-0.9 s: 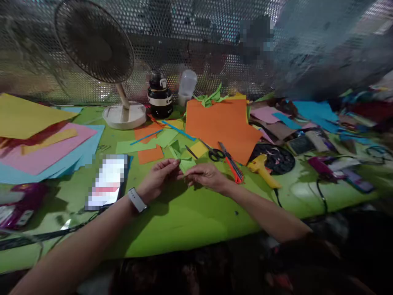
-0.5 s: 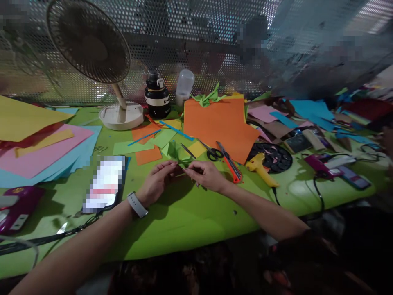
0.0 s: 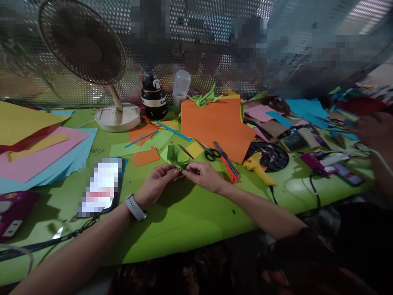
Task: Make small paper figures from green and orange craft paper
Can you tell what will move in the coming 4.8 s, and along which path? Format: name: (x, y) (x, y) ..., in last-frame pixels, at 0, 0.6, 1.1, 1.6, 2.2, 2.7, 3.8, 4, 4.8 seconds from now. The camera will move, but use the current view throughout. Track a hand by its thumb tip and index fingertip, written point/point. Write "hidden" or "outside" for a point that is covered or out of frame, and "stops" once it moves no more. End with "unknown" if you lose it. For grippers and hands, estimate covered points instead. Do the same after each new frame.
green folded paper cutout: (178, 161) (178, 161) (178, 161) (178, 161) (177, 162) (170, 162) (170, 160) (170, 159) (183, 170)
left hand: (181, 172)/(183, 171) (181, 171)/(183, 172) (181, 171)/(183, 172) (181, 171)/(184, 170) (183, 171)/(183, 174) (179, 167)/(179, 173) (177, 166)/(175, 169) (176, 166)/(175, 169) (185, 175)/(180, 183)
right hand: (181, 175)/(186, 178) (181, 173)/(188, 178) (182, 174)/(186, 178) (181, 175)/(186, 179) (181, 176)/(185, 180) (183, 173)/(184, 174) (181, 168)/(177, 179) (190, 161)/(183, 177) (184, 169)/(199, 176)

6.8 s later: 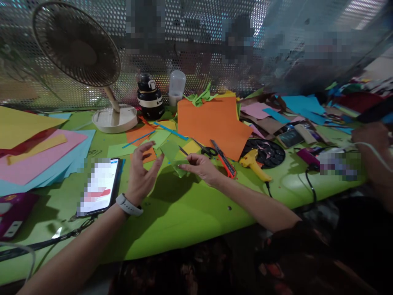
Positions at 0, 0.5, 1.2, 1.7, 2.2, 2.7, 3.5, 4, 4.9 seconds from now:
green folded paper cutout: (174, 158) (176, 165) (174, 170) (175, 170) (175, 170) (176, 172) (174, 183) (186, 157) (170, 168)
left hand: (163, 157)/(156, 143) (172, 166)/(169, 174) (175, 170)/(174, 157) (175, 170)/(177, 166) (175, 169)/(176, 167) (175, 169)/(176, 167) (172, 167)/(174, 168) (178, 172)/(178, 167) (164, 163)/(160, 169)
right hand: (179, 167)/(184, 165) (188, 157)/(183, 157) (183, 168)/(180, 167) (182, 167)/(180, 168) (182, 167)/(182, 167) (181, 168)/(183, 169) (180, 170)/(182, 170) (198, 143)/(199, 145) (188, 158)/(188, 162)

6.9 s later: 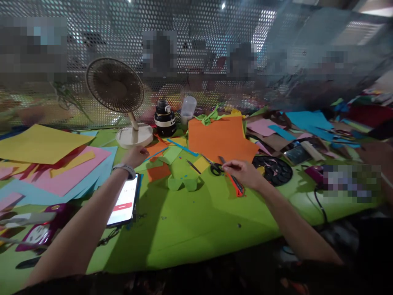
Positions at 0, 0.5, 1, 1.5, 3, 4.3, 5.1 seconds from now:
thin blue paper strip: (156, 154) (161, 145) (165, 163) (184, 186) (177, 189) (170, 194) (170, 195)
black-handled scissors: (212, 166) (212, 166) (212, 166) (212, 166) (203, 167) (198, 199) (197, 198)
left hand: (149, 154)/(147, 155) (158, 154)/(156, 153) (171, 159)/(169, 156) (189, 188)/(188, 183) (187, 184)/(185, 187) (178, 187)/(181, 187) (179, 187)/(181, 188)
right hand: (224, 168)/(223, 170) (239, 179)/(240, 181) (225, 174)/(224, 174) (190, 173)/(192, 176) (208, 180)/(207, 175) (197, 210)/(204, 203) (197, 210)/(204, 202)

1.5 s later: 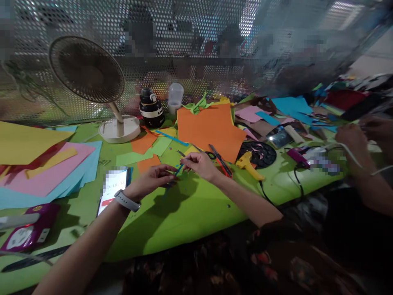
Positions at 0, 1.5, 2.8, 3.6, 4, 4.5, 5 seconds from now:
thin blue paper strip: (174, 175) (167, 179) (161, 185) stops
black-handled scissors: (206, 154) (193, 156) (189, 187) stops
left hand: (179, 177)/(178, 172) (177, 173)/(176, 177) (169, 177)/(172, 177) stops
right hand: (179, 162)/(182, 165) (198, 167)/(197, 163) (189, 197)/(195, 190) (188, 196)/(195, 189) (188, 195)/(196, 189) (187, 195)/(195, 189) (187, 192)/(196, 189)

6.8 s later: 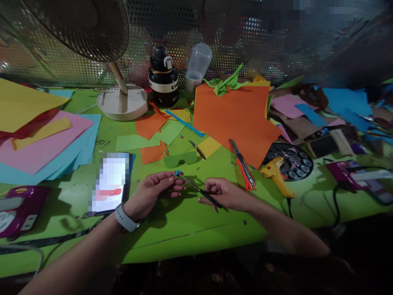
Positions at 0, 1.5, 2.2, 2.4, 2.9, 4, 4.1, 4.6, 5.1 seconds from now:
black-handled scissors: (199, 190) (200, 189) (201, 189) (204, 182) (201, 187) stops
left hand: (178, 178)/(181, 176) (178, 178)/(181, 179) (178, 180)/(181, 182) (176, 177)/(179, 177) (171, 173)/(174, 169) (177, 179)/(181, 177) (177, 179)/(181, 177) (177, 179)/(181, 177) (179, 179)/(182, 182)
right hand: (198, 207)/(209, 196) (199, 203)/(210, 196) (200, 202)/(210, 196) (202, 197)/(212, 191) (201, 203)/(209, 194) (199, 210)/(210, 197) (199, 209)/(209, 197) (199, 208)/(210, 197) (199, 202)/(210, 196)

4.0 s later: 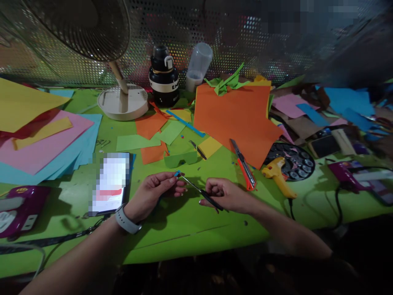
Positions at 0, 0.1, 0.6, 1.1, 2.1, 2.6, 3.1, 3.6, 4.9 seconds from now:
right hand: (200, 210)/(210, 197) (200, 209)/(210, 197) (200, 208)/(210, 197) (200, 202)/(210, 196) (199, 207)/(211, 197) (198, 207)/(212, 196) (199, 203)/(210, 196) (199, 204)/(211, 196) (199, 208)/(211, 197)

